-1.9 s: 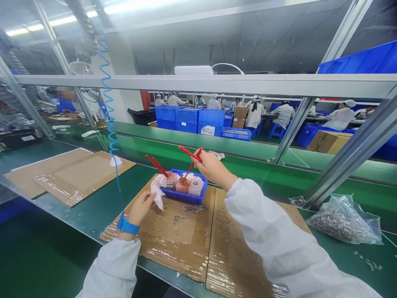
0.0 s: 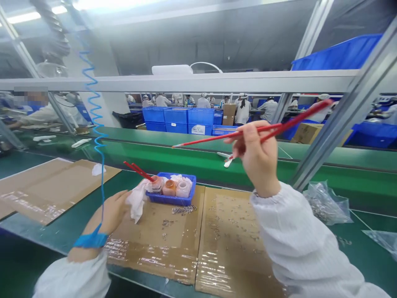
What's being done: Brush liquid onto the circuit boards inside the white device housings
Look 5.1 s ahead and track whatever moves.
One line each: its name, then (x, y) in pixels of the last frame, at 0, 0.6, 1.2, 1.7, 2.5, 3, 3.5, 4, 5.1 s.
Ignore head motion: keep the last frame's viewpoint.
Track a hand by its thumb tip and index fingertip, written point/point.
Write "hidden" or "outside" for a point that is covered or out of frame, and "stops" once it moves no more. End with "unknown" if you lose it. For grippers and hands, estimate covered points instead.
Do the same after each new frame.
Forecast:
pair of red paintbrushes: (257, 132) outside outside outside (278, 187) (287, 183) (301, 180) (294, 187) (361, 200)
white wiping cloth: (138, 199) (151, 194) stops
white device housing with circuit board: (227, 158) (227, 158) (236, 156) (217, 147) (239, 170) (240, 168) (240, 171) (238, 180) (222, 183)
left hand: (131, 202)/(134, 194) (235, 156)/(230, 155) (244, 150)/(242, 148) (230, 142)/(230, 140) (239, 156)/(254, 154) (250, 166)/(255, 156) (265, 187)/(247, 170) (262, 181)/(254, 173) (239, 175)/(232, 173)
right hand: (250, 123)/(241, 131) outside outside outside (265, 189)/(270, 192) (270, 181)/(274, 186) (282, 175)/(291, 187) (278, 175)/(282, 181) outside/(389, 214)

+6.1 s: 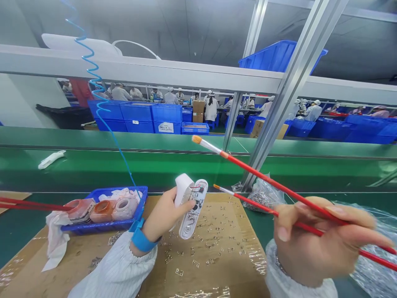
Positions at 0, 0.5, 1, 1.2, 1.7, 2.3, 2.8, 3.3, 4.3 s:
pair of red paintbrushes: (301, 211) (287, 212) (264, 226) (257, 220) (269, 218) (228, 196) (214, 203) (222, 192) (195, 200)
white device housing with circuit board: (190, 204) (192, 207) (189, 202) (189, 201) (188, 199) (159, 179) (160, 178) (165, 180) (163, 186)
left hand: (197, 200)/(193, 196) (197, 204)/(193, 197) (194, 190)/(193, 186) (194, 190)/(192, 186) (193, 187)/(191, 182) (158, 170)/(156, 166) (159, 169)/(157, 165) (166, 172)/(163, 168) (164, 180)/(159, 176)
right hand: (385, 234)/(329, 211) (325, 216)/(297, 208) (282, 225)/(266, 216) (268, 219)/(256, 212) (289, 218)/(275, 210) (211, 211)/(216, 216) (210, 215)/(205, 217) (215, 201)/(204, 202) (191, 200)/(183, 201)

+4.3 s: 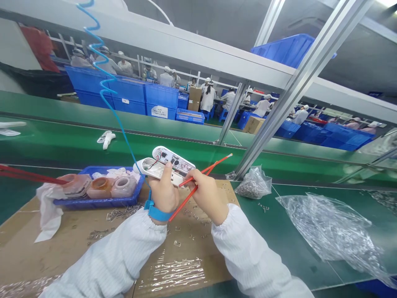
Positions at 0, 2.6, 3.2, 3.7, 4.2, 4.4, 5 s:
pair of red paintbrushes: (197, 182) (279, 194) (278, 187) (246, 185) (245, 182) (245, 184) (222, 191)
white device housing with circuit board: (167, 167) (242, 163) stops
white device housing with circuit board: (106, 138) (169, 137) (246, 176) (225, 204) (217, 184) (195, 171) (184, 164)
left hand: (170, 161)/(164, 156) (176, 122)/(173, 121) (221, 167)/(210, 165) (224, 205)/(225, 203) (223, 188)/(218, 180) (202, 166)/(196, 162) (187, 158)/(184, 153)
right hand: (193, 182)/(186, 182) (256, 201)/(252, 204) (262, 178)/(259, 174) (237, 183)/(235, 186) (228, 182)/(228, 187) (220, 190)/(224, 196) (216, 200)/(213, 202)

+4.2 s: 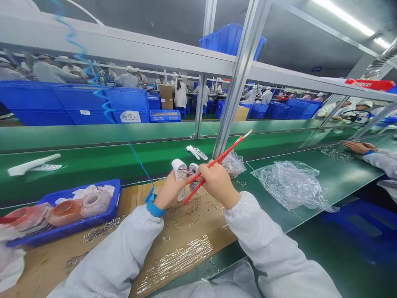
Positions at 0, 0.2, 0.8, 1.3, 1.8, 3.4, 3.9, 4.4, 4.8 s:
pair of red paintbrushes: (214, 166) (218, 169) (203, 181) (206, 178) (190, 181) (258, 188) (241, 191) (226, 194) (216, 196)
white device housing with circuit board: (185, 175) (164, 168) (142, 163) (139, 164) (135, 170) (176, 175) (176, 175) (170, 177) (169, 178)
left hand: (196, 177)/(192, 172) (173, 163)/(169, 161) (158, 158)/(154, 155) (158, 162)/(148, 157) (157, 166)/(149, 163) (179, 175)/(177, 173) (180, 177)/(179, 174) (180, 170)/(178, 167) (180, 170)/(178, 167)
right hand: (199, 171)/(201, 175) (197, 180)/(202, 184) (199, 190)/(197, 192) (197, 183)/(191, 183) (180, 180)/(178, 181) (265, 194)/(247, 187) unknown

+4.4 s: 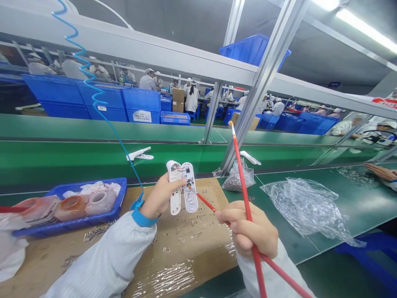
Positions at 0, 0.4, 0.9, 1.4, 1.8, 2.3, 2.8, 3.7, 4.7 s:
pair of red paintbrushes: (245, 216) (232, 216) (241, 216) (267, 198) (281, 180) (276, 172) (267, 187) (206, 182) (203, 173)
white device housing with circuit board: (183, 187) (182, 187) (183, 189) (181, 176) (153, 147) (167, 157) (167, 157) hidden hidden
white device housing with circuit board: (140, 154) (140, 154) (140, 154) (140, 154) (140, 154) (140, 154) (191, 155) (140, 171) (116, 169)
left hand: (190, 178)/(187, 174) (189, 177)/(187, 173) (191, 179)/(189, 175) (186, 169)/(184, 166) (151, 148)/(145, 147) unknown

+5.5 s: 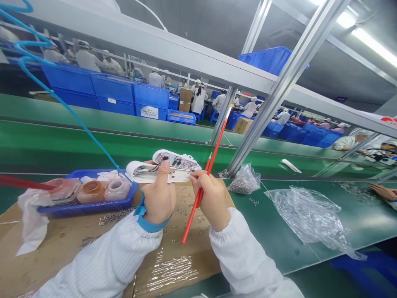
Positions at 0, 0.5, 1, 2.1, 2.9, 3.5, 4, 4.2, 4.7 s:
pair of red paintbrushes: (205, 178) (205, 178) (205, 181) (251, 187) (283, 191) (288, 196) (279, 198) (278, 199) (283, 197)
white device housing with circuit board: (164, 167) (164, 169) (164, 170) (175, 167) (188, 177) (188, 177) (188, 180) (187, 179) (191, 186)
left hand: (167, 161)/(155, 163) (170, 164)/(161, 165) (169, 164)/(160, 167) (178, 157)/(170, 157) (193, 168)/(186, 164) (196, 170)/(185, 165) (197, 173)/(186, 168) (196, 172)/(185, 167) (199, 178)/(189, 172)
right hand: (194, 179)/(191, 184) (195, 175)/(193, 181) (195, 175)/(195, 182) (255, 194)/(239, 173) (284, 194)/(284, 188) (278, 188)/(281, 185) (259, 188)/(257, 189) (259, 187)/(255, 190) (280, 196)/(281, 190)

